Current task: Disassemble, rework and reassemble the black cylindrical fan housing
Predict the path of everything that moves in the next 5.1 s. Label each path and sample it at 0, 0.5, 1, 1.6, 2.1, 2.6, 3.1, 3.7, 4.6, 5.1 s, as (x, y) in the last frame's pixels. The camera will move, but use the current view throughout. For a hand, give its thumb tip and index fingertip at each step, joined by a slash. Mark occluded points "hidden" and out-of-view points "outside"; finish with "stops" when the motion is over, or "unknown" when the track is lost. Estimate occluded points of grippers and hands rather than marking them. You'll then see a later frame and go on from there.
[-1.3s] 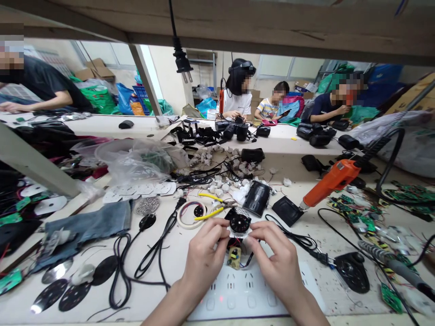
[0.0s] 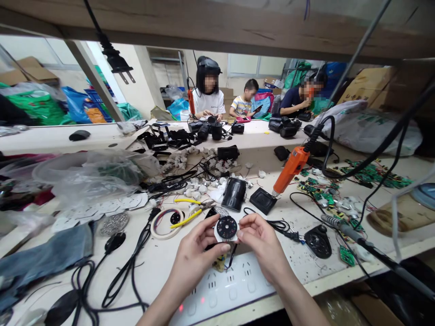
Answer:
motor with black perforated disc: (226, 229) (215, 227) (195, 221) (201, 222) (200, 221) (206, 222) (208, 229) (218, 232) (219, 228) (217, 225)
small yellow and green circuit board: (220, 263) (218, 259) (206, 246) (206, 251) (191, 259) (193, 268) (194, 276) (198, 275) (199, 274) (198, 268)
black rectangular base plate: (263, 200) (263, 200) (263, 198) (264, 201) (253, 220) (251, 223) (251, 224) (245, 219) stops
left hand: (229, 244)/(221, 217) (220, 241)/(208, 222) (199, 234)/(189, 215) (205, 236)/(193, 217) (205, 233)/(193, 214) (211, 237)/(205, 221) (206, 250)/(211, 227) (218, 248)/(217, 230) (222, 243)/(218, 225) (216, 235)/(212, 226)
right hand: (237, 231)/(242, 224) (263, 207)/(259, 197) (270, 189)/(271, 177) (266, 208)/(266, 191) (262, 229)/(255, 210) (260, 232)/(252, 210) (261, 231)/(252, 211) (239, 235)/(228, 237) (239, 232)/(229, 233) (236, 231)/(228, 234)

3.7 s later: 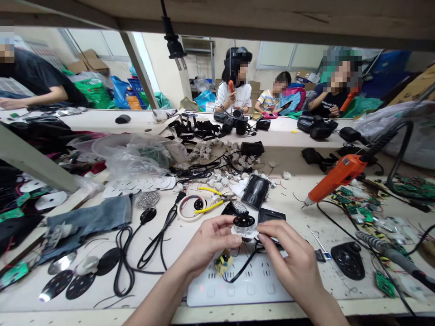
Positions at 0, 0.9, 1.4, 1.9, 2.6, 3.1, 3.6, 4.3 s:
motor with black perforated disc: (244, 225) (246, 222) (245, 219) (243, 217) (255, 207) (266, 217) (260, 213) (236, 215)
black half-cylinder fan housing: (230, 211) (230, 211) (230, 211) (230, 211) (231, 225) (234, 222) (230, 220) (223, 225)
small yellow and green circuit board: (224, 263) (225, 262) (224, 256) (223, 251) (243, 231) (278, 259) (274, 245) (237, 244)
left hand: (245, 242)/(241, 223) (250, 238)/(243, 218) (244, 229)/(236, 219) (245, 229)/(232, 218) (236, 248)/(225, 207) (236, 245)/(226, 208) (234, 233)/(221, 206) (228, 240)/(221, 210)
right hand: (267, 233)/(256, 233) (268, 231)/(257, 230) (265, 229)/(256, 230) (259, 232)/(252, 225) (260, 213)/(265, 218) (268, 225)/(275, 224) (265, 218)/(272, 224) (241, 217)/(249, 224)

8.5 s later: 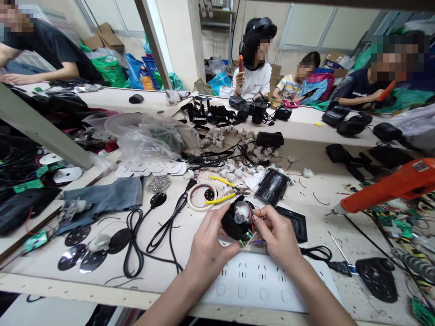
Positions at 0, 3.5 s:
motor with black perforated disc: (241, 214) (228, 229)
black half-cylinder fan housing: (236, 223) (227, 236)
small yellow and green circuit board: (247, 238) (237, 262)
left hand: (231, 237)/(231, 207) (231, 264)/(234, 215)
right hand: (255, 217)/(254, 222) (256, 194)/(255, 196)

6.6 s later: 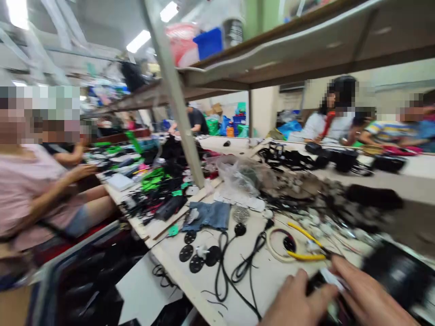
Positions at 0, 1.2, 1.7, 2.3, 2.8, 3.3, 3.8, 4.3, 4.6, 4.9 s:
black half-cylinder fan housing: (326, 294) (318, 307) (316, 303) (316, 301) (316, 304) (316, 303) (318, 304) (318, 305) stops
white wiping tissue: (332, 278) (338, 278) (344, 277) (347, 270) (344, 290) (346, 291) (361, 268) (349, 266) (337, 279) (337, 283)
left hand: outside/(339, 290) outside/(326, 281) (306, 324)/(318, 274) (307, 325)/(320, 275) (305, 325)/(320, 277) outside/(320, 276) outside/(322, 277) outside/(325, 278) stops
right hand: (338, 286)/(327, 282) (345, 278)/(341, 284) (353, 289)/(349, 283) (357, 278)/(338, 267) (332, 269)/(333, 288) (330, 270)/(335, 289) (357, 268)/(342, 251) (351, 257)/(341, 257) (338, 273)/(329, 258) (336, 275)/(334, 277)

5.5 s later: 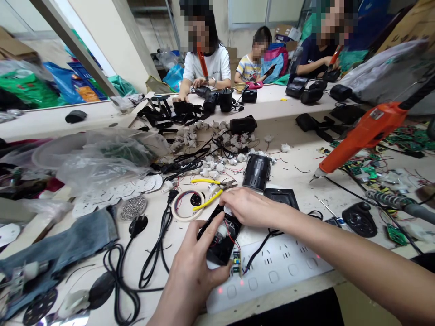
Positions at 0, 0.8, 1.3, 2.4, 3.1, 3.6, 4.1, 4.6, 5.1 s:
motor with black perforated disc: (222, 231) (223, 231) (214, 229) (220, 225) (222, 220) (226, 218) (235, 217) (235, 217) (232, 216)
black half-cylinder fan housing: (222, 237) (222, 238) (217, 232) (220, 223) (223, 221) (227, 218) (236, 215) (236, 214) (232, 213)
small yellow and green circuit board: (237, 263) (238, 263) (231, 255) (242, 254) (242, 243) (254, 242) (237, 241) (235, 238) (227, 237)
white wiping tissue: (228, 209) (226, 207) (236, 181) (229, 176) stops
left hand: (220, 257)/(222, 215) (220, 256)/(225, 215) (219, 253)/(214, 213) (225, 245)/(206, 207) (215, 210)/(212, 197) (216, 209)/(211, 196) (219, 209)/(220, 195) (218, 211)/(222, 195) unknown
right hand: (231, 206)/(222, 209) (229, 207)/(221, 205) (235, 176)/(225, 177) (240, 264)/(234, 252) (247, 243)/(245, 244) (257, 243)/(260, 243) (248, 234)/(236, 242) (247, 232)/(233, 242) (251, 236)/(228, 237)

